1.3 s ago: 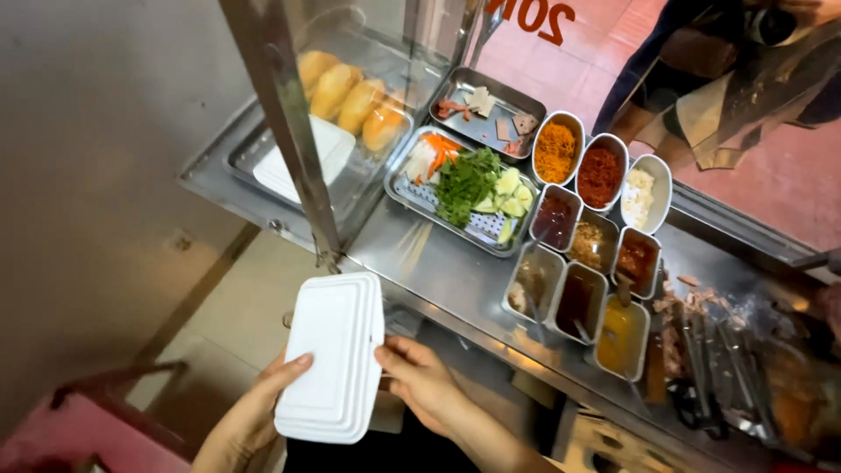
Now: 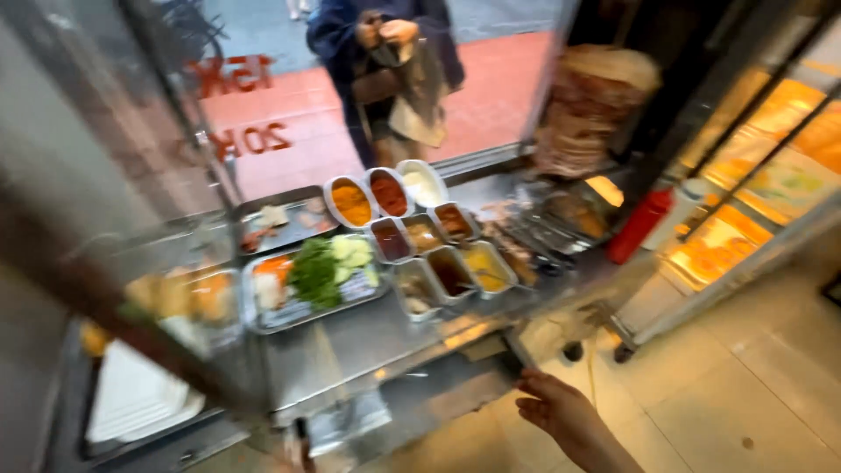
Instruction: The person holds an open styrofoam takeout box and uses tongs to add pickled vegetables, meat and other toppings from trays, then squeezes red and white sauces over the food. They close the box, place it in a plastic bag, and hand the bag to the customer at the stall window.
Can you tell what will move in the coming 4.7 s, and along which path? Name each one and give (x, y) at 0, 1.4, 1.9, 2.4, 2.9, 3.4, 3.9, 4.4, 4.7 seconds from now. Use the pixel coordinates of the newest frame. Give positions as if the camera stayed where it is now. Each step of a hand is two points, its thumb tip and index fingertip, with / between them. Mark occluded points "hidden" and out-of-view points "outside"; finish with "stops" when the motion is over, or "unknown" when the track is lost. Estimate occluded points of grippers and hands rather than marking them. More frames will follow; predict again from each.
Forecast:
clear plastic bag: hidden (835, 21) outside outside (783, 418) (534, 451) (410, 410) (366, 418) (348, 396)
left hand: (314, 409)/(300, 405) outside outside (786, 228)/(779, 231) (796, 462)/(730, 433) outside (381, 447)/(392, 447) (376, 395)/(388, 398) (362, 401)/(373, 403)
right hand: (532, 376)/(519, 369) outside outside outside (820, 395)/(766, 397) (537, 400)/(517, 408) (433, 329)/(429, 329) (386, 402)/(384, 392) (358, 400)/(362, 395)

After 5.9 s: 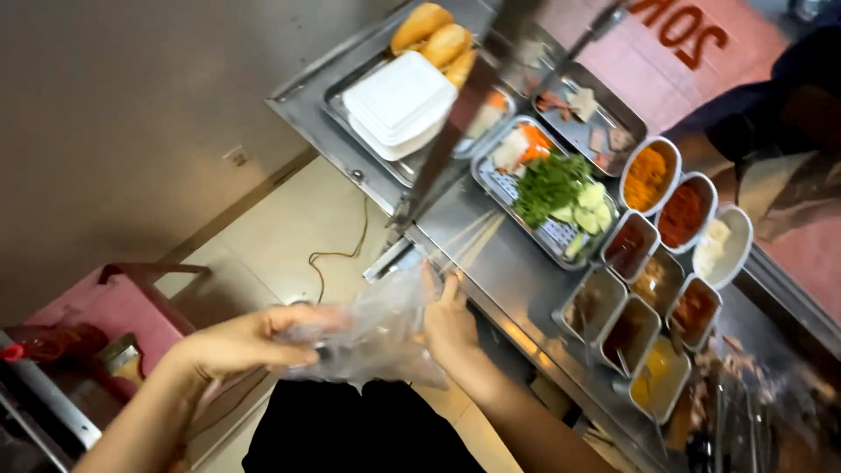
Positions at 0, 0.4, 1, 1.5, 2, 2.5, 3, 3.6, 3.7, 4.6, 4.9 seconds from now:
white styrofoam takeout box: (398, 97) (398, 97) (385, 88) (392, 67) (374, 68) (362, 26) (355, 13) (259, 190) (294, 230) (549, 451) outside
white styrofoam takeout box: (399, 139) (399, 139) (376, 115) (356, 95) (392, 112) (385, 79) (416, 104) (356, 272) (418, 288) (541, 316) (541, 316)
clear plastic bag: (371, 335) (248, 195) (191, 122) (217, 147) (229, 127) (288, 80) (290, 105) (227, 230) (256, 268) (381, 422) (553, 388)
left hand: (312, 362)/(344, 322) (163, 223)/(160, 192) (124, 164)/(139, 123) (138, 172)/(162, 137) (154, 137)/(179, 106) (349, 75)/(353, 66) (367, 70)/(364, 41) (229, 237)/(275, 215) (268, 268)/(301, 242) (473, 391)/(480, 338) (580, 337)/(647, 336)
right hand: (415, 332)/(427, 253) (365, 167)/(378, 157) (395, 100)/(404, 121) (408, 96)/(406, 109) (432, 109)/(410, 123) (386, 84)/(411, 102) (407, 129)/(401, 125) (386, 305)/(381, 300) (442, 322)/(433, 315) (547, 422)/(534, 402) outside

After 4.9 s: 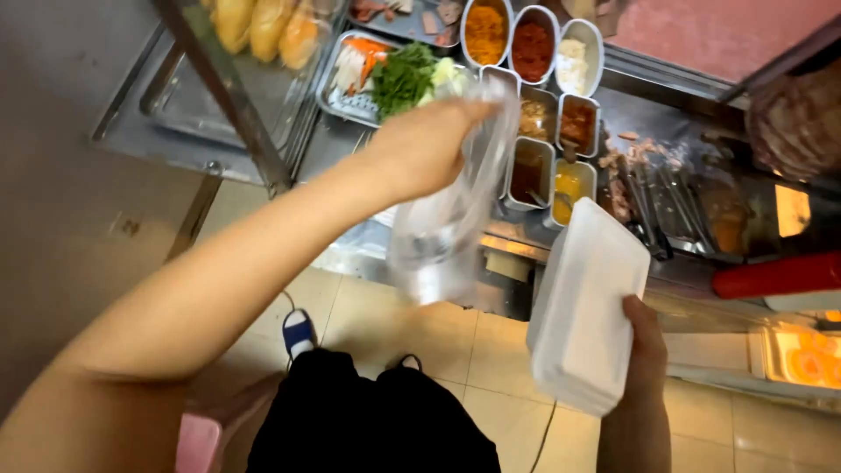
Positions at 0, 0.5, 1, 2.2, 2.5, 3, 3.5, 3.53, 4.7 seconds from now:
white styrofoam takeout box: (590, 305) (421, 188) (411, 140) (309, 144) (292, 106) (292, 106) (292, 106) (292, 106) (343, 131)
white styrofoam takeout box: (406, 158) (406, 158) (406, 158) (406, 158) (406, 158) (416, 182) (363, 177) (355, 181) (327, 78)
clear plastic bag: (449, 210) (441, 209) (426, 189) (338, 188) (334, 179) (339, 176) (317, 160) (315, 155) (366, 133)
left hand: (443, 154)/(491, 119) (355, 251)/(374, 179) (397, 269)/(367, 215) (334, 257)/(284, 206) (341, 243)/(292, 192) (321, 223)/(302, 201) (318, 236)/(305, 194) (319, 237)/(306, 193) (289, 126)/(246, 52)
right hand: (630, 301)/(591, 277) (475, 212)/(457, 205) (459, 174)/(451, 162) (356, 171)/(361, 166) (417, 197)/(431, 180) (426, 222)/(435, 219) (424, 217)/(425, 211) (415, 214)/(418, 212) (435, 21)/(422, 20)

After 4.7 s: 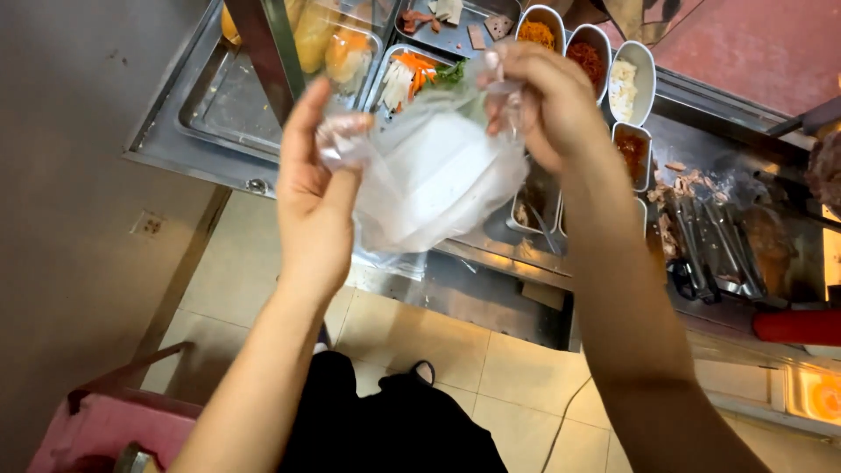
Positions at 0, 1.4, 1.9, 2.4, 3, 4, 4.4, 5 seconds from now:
white styrofoam takeout box: (444, 166) (291, 328) (401, 223) (465, 192) (427, 182) (556, 446) outside outside
clear plastic bag: (434, 173) (292, 334) (395, 219) (457, 193) (434, 185) (571, 429) outside outside
bunch of wooden skewers: hidden (397, 179) (516, 240) (584, 215) (432, 186) hidden hidden hidden
left hand: (359, 167)/(322, 91) (261, 341)/(238, 293) (426, 208)/(425, 136) (437, 172)/(439, 107) (371, 145)/(361, 96) (556, 268)/(552, 198) (633, 460)/(748, 352) outside
right hand: (517, 55)/(501, 52) (414, 205)/(414, 205) (509, 258)/(502, 259) (551, 226)/(541, 221) (469, 201)/(469, 197) (542, 286)/(540, 222) (621, 408)/(614, 350) outside

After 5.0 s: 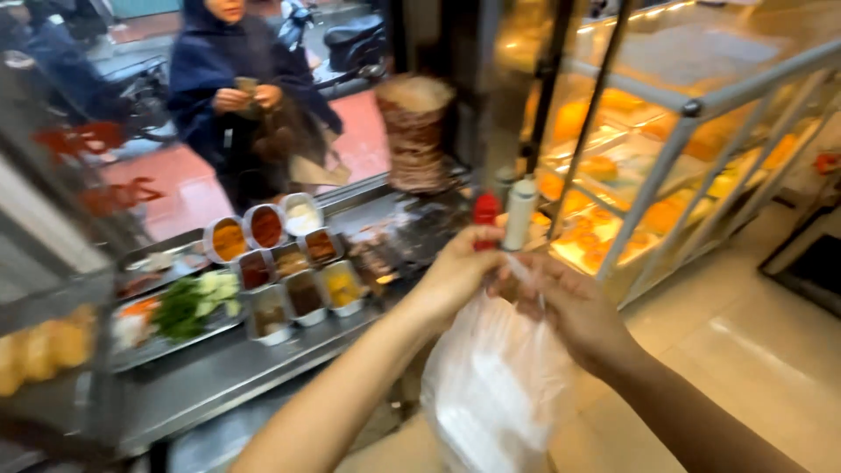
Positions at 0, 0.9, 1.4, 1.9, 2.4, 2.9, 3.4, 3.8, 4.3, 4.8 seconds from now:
white styrofoam takeout box: (489, 388) (825, 62) (750, 22) outside (721, 2) outside outside outside hidden hidden
clear plastic bag: (494, 374) (818, 52) (742, 20) outside outside outside outside outside hidden hidden
banknote: (247, 92) (247, 92) (247, 92) (247, 92) (247, 92) (302, 82) (425, 60) (752, 2) (701, 397) outside
left hand: (501, 262)/(506, 236) outside unknown
right hand: (532, 278)/(511, 265) outside outside outside (785, 54)/(774, 63) (790, 47)/(778, 55) (791, 55)/(779, 63) (788, 64)/(777, 72) (708, 198)/(699, 209) (679, 285)/(671, 293)

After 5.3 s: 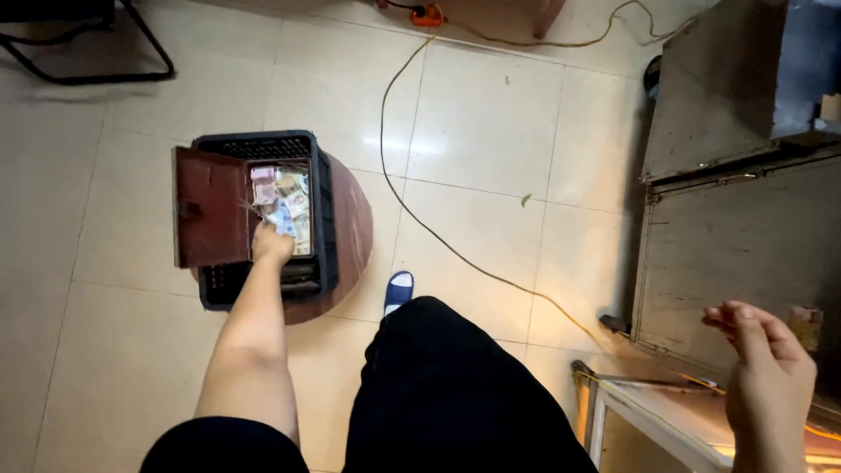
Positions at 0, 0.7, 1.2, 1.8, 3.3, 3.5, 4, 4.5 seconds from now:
left hand: (284, 236)/(276, 224) (567, 296)/(576, 281) outside (828, 430)/(840, 414) outside/(779, 438) (766, 435)/(793, 382) (677, 224)/(671, 184) (806, 181)/(796, 179)
right hand: (747, 311)/(731, 307) (776, 410)/(755, 393) outside outside outside outside outside outside

